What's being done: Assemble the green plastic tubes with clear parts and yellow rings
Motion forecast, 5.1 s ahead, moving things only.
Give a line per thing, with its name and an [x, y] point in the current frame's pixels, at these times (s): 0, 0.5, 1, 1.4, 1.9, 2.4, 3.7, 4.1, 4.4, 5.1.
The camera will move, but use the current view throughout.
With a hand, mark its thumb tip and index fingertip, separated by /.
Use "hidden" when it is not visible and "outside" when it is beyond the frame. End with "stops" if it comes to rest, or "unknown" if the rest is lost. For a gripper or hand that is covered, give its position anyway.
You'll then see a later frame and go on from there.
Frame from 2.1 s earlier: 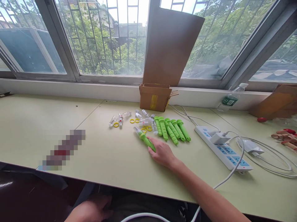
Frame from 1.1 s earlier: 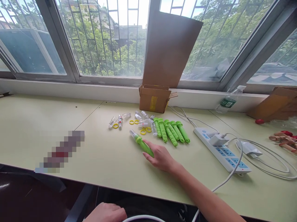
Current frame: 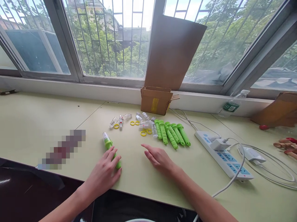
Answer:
green tube with clear tip: [112, 151] [102, 126] [108, 118] stops
left hand: [119, 167]/[122, 160] [104, 139]/[110, 129] [111, 129]/[113, 120] [110, 129]/[112, 122] [111, 129]/[112, 121] [113, 129]/[115, 124] [113, 127]/[116, 125] [113, 127]/[117, 125] stops
right hand: [146, 152]/[142, 146] [146, 152]/[142, 146] [146, 153]/[142, 146] [146, 152]/[142, 145] [155, 142]/[153, 138] [156, 143]/[155, 135] stops

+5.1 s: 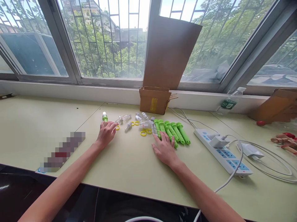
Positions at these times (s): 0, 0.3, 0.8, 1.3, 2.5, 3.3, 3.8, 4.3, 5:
green plastic tube: [163, 129] [163, 129] [163, 129] [163, 130] [162, 129] [169, 127] [162, 129] [159, 129] [158, 130]
yellow ring: [117, 128] [117, 128] [117, 128] [117, 128] hidden hidden [129, 130] hidden hidden
clear plastic part: [116, 122] [117, 122] [118, 123] [117, 123] [121, 125] [121, 125] [130, 125] [141, 127] [138, 129]
clear plastic part: [129, 126] [129, 126] [129, 126] [129, 126] [129, 126] [129, 126] [129, 126] [142, 133] [141, 134]
left hand: [115, 129]/[118, 126] [116, 130]/[119, 127] [117, 131]/[120, 128] [116, 130]/[119, 127] [119, 132]/[123, 129] [119, 132]/[123, 130] [128, 133]/[130, 131] [142, 140]/[146, 138] [137, 140]/[144, 138]
right hand: [154, 144]/[154, 135] [155, 142]/[156, 134] [158, 141]/[161, 134] [158, 141]/[160, 134] [167, 141]/[161, 132] [167, 135]/[171, 126] [162, 138]/[164, 127] [161, 138]/[162, 128] [160, 139]/[161, 128]

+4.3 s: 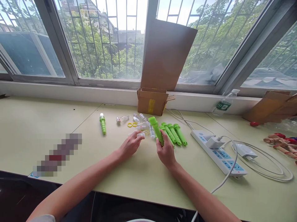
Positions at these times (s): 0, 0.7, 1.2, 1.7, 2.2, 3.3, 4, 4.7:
green plastic tube: [157, 131] [156, 131] [156, 131] [156, 131] [156, 131] [147, 137] [146, 139] [146, 139]
clear plastic part: [139, 129] [136, 130] [134, 130] [132, 129] [132, 129] hidden hidden hidden
clear plastic part: [140, 135] [139, 136] [137, 135] [138, 133] [138, 131] [135, 132] hidden hidden
left hand: [140, 141]/[144, 140] [135, 141]/[142, 140] [133, 141]/[141, 139] [131, 140]/[140, 135] [128, 141]/[140, 134] [130, 133]/[134, 132] [131, 132]/[133, 130] [135, 135]/[136, 131]
right hand: [158, 140]/[160, 129] [158, 140]/[159, 130] [158, 140]/[158, 130] [158, 140]/[158, 130] [158, 140]/[158, 130] [155, 146]/[149, 136] [151, 146]/[147, 140] [151, 146]/[147, 140]

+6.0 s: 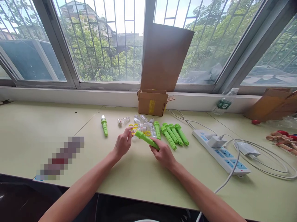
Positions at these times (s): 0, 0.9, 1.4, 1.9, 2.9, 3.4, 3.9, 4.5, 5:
green plastic tube: [147, 139] [146, 139] [147, 140] [147, 140] [148, 142] [148, 144] [149, 145] stops
yellow ring: [133, 131] [134, 132] [134, 132] [135, 134] [137, 135] [139, 136] [142, 137] [143, 140] [143, 141]
left hand: [131, 133]/[134, 128] [134, 137]/[136, 132] [133, 137]/[136, 130] [137, 138]/[138, 132] [138, 139]/[139, 133] [139, 140]/[141, 135] [141, 143]/[145, 136] [143, 145]/[145, 139] [145, 145]/[142, 143]

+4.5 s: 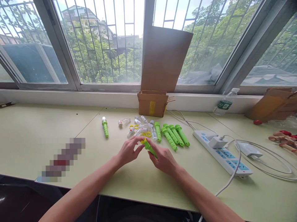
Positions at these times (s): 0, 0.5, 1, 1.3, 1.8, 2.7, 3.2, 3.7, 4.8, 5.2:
green plastic tube: [150, 148] [150, 149] [150, 149] [151, 150] [152, 150] [151, 149] [151, 149] [155, 155] stops
left hand: [143, 147]/[146, 141] [145, 147]/[143, 145] [145, 148]/[144, 146] [145, 148]/[144, 147] [146, 150]/[146, 149] [146, 148]/[142, 146] [147, 147]/[143, 145] [146, 146]/[144, 143] [148, 147]/[144, 144] [147, 146]/[143, 145]

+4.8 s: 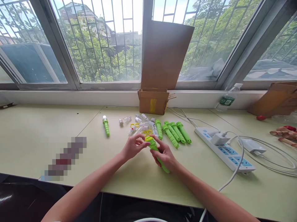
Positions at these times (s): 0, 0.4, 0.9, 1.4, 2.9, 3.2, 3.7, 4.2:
green plastic tube: [157, 154] [157, 154] [154, 149] [155, 151] [153, 149] [153, 149] [153, 149] [153, 145]

